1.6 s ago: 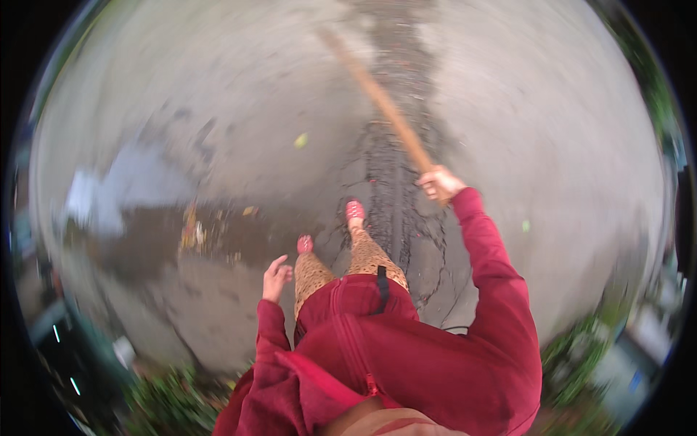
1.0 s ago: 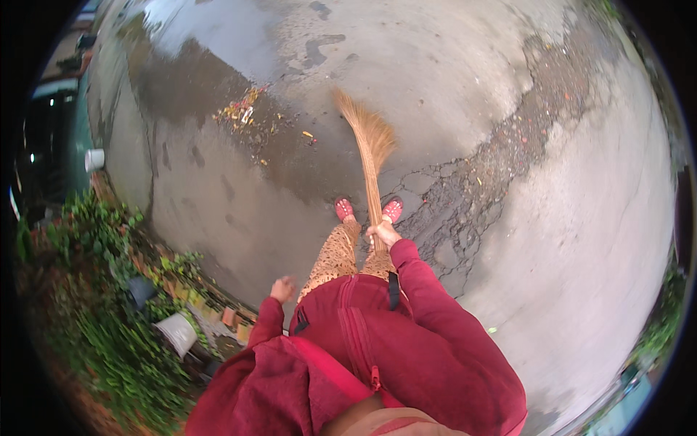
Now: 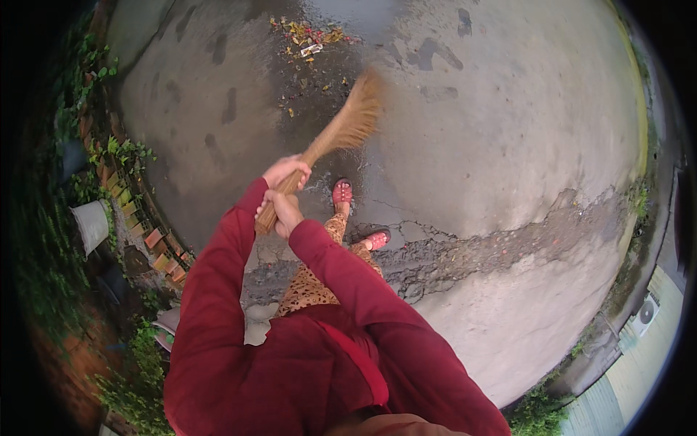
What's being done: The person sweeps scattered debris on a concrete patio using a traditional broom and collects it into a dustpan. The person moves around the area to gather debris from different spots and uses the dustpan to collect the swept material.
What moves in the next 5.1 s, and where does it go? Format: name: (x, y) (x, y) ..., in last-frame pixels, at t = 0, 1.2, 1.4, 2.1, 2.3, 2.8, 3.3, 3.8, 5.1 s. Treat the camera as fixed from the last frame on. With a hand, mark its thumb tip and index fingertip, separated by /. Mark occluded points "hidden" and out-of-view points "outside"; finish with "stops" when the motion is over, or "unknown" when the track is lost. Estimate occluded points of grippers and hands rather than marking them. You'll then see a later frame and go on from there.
straw broom: (322, 145) (553, 139) (521, 126) (462, 57) (432, 49) (321, 73) (338, 150) (354, 49) outside
left hand: (310, 172)/(313, 163) (345, 169)/(343, 160) (304, 216)/(301, 211) (481, 100)/(470, 98) (450, 80)/(444, 80) (355, 92)/(352, 96) (360, 131)/(362, 134) (399, 53)/(398, 54) (441, 4)/(429, 9)
right hand: (267, 198)/(267, 200) (532, 153)/(531, 156) (494, 137)/(494, 139) (478, 127)/(480, 132) (434, 94)/(436, 98) (391, 129)/(389, 136) outside outside (512, 46)/(510, 44)

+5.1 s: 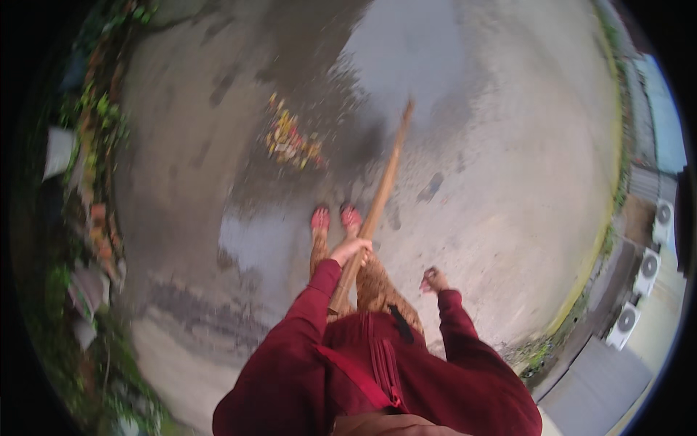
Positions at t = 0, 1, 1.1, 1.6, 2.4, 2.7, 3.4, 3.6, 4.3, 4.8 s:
straw broom: (379, 202) (405, 164) (423, 160) (464, 58) outside outside hidden outside hidden hidden
left hand: (370, 247)/(366, 232) (389, 168)/(389, 170) (418, 144)/(416, 147) (460, 42)/(463, 45) outside outside unknown
right hand: (425, 275)/(426, 271) (437, 333)/(434, 331) (474, 308)/(473, 305) (564, 175)/(563, 175) (599, 105)/(597, 105) (595, 45)/(594, 47) (556, 3)/(556, 3) outside outside unknown

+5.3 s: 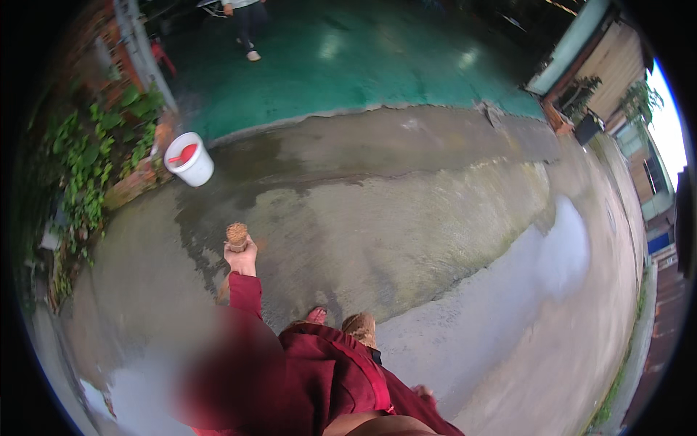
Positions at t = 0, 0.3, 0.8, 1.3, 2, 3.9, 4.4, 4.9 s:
straw broom: (235, 249) (297, 173) (351, 120) (427, 69) (452, 61) (497, 129) (491, 147) (470, 187)
gray long-handled dustpan: (491, 114) (491, 114) (491, 114) (491, 114) (491, 114) hidden (399, 71) (315, 88)
left hand: (222, 240)/(225, 235) (278, 170)/(282, 168) (343, 111)/(344, 115) (426, 63)/(427, 67) (449, 54)/(450, 57) (498, 130)/(496, 129) (505, 151)/(504, 152) (474, 191)/(476, 195)
right hand: (414, 384)/(412, 384) (419, 378)/(414, 379) (499, 169)/(499, 169) (493, 235)/(491, 235) (528, 89)/(527, 89) (448, 54)/(448, 57) (397, 44)/(398, 48) (324, 44)/(327, 45)

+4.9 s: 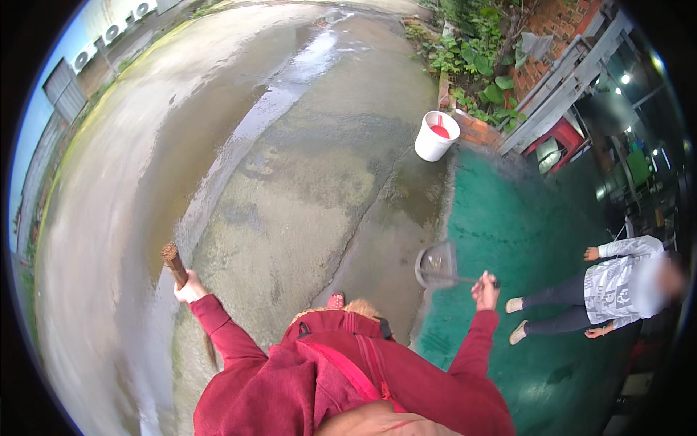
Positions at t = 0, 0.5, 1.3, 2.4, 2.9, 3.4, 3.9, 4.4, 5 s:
straw broom: (187, 286) (230, 160) (260, 49) (318, 4) (322, 18) (330, 25) (344, 9) stops
gray long-handled dustpan: (437, 265) (392, 151) (385, 68) (377, 25) (372, 15) (364, 5) (363, 2) (348, 8) (330, 11)
left hand: (180, 280)/(176, 274) (210, 154)/(223, 150) (253, 46)/(253, 46) (315, 3)/(315, 3) (323, 18)/(324, 18) (334, 25)/(335, 25) (351, 6)/(347, 11) (347, 3)/(347, 5) (350, 3)/(348, 4)
right hand: (487, 276)/(486, 282) (425, 128)/(426, 132) (406, 47)/(405, 51) (394, 12)/(395, 13) (386, 2)/(387, 3) outside outside outside outside

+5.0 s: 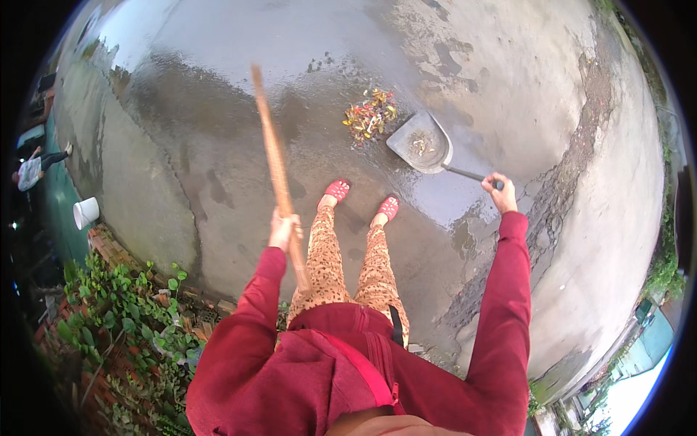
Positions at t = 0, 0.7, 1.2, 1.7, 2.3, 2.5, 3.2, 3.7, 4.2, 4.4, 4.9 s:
straw broom: (279, 180) (399, 200) (359, 141) (405, 187) (413, 180) (362, 150) (426, 211) (441, 152) (463, 208) (470, 126) (473, 50)
gray long-handled dustpan: (421, 143) (428, 141) (443, 140) (455, 154) (452, 145) (460, 151) (479, 213) (485, 223) (487, 227) (486, 225) (483, 204)
pile of leaves and debris: (369, 117) (384, 117) (419, 129) (426, 139) (434, 150) (434, 151) (456, 217) (454, 218) (453, 222) (455, 221) (461, 214)
left hand: (293, 220)/(287, 209) (408, 239)/(397, 221) (357, 184)/(349, 159) (391, 220)/(385, 194) (381, 217)/(382, 189) (341, 200)/(339, 171) (407, 249)/(406, 225) (425, 179)/(424, 154) (428, 226)/(439, 197) (445, 145)/(453, 117) (464, 64)/(464, 53)
right hand: (483, 182)/(485, 180) (481, 162)/(483, 159) (488, 168)/(490, 165) (479, 154)/(481, 152) (486, 158)/(488, 156) (502, 202)/(504, 201) (495, 265)/(495, 268) (497, 267)/(498, 270) (499, 267)/(494, 272) (497, 272)/(492, 275) (493, 278)/(490, 280)

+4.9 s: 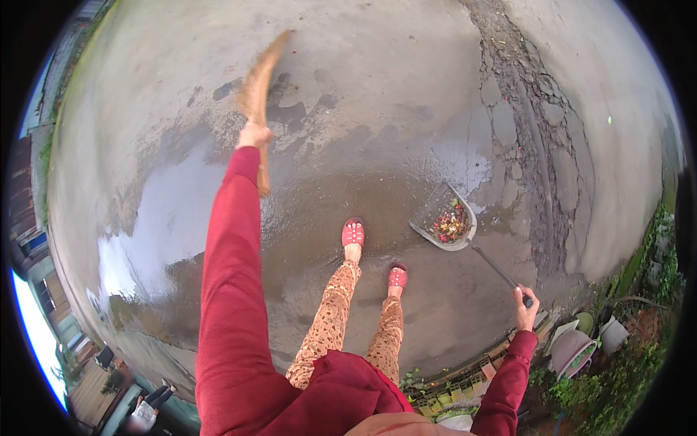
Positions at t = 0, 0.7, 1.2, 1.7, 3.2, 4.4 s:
straw broom: (257, 114) (300, 164) (392, 249) (457, 173) (481, 314) (640, 308)
gray long-handled dustpan: (446, 219) (465, 227) (477, 253) (506, 291) (520, 352) (532, 370)
pile of leaves and debris: (450, 223) (467, 231) (475, 255) (504, 296) (519, 352) (530, 371)
left hand: (267, 139)/(259, 126) (258, 216)/(273, 169) (342, 284)/(363, 247) (440, 209)/(439, 178) (453, 336)/(465, 309) (639, 310)/(636, 309)
right hand: (517, 291)/(518, 291) (516, 284)/(516, 286) (509, 300)/(508, 303) (512, 352)/(507, 353) (517, 357)/(514, 357) (512, 413)/(509, 411)

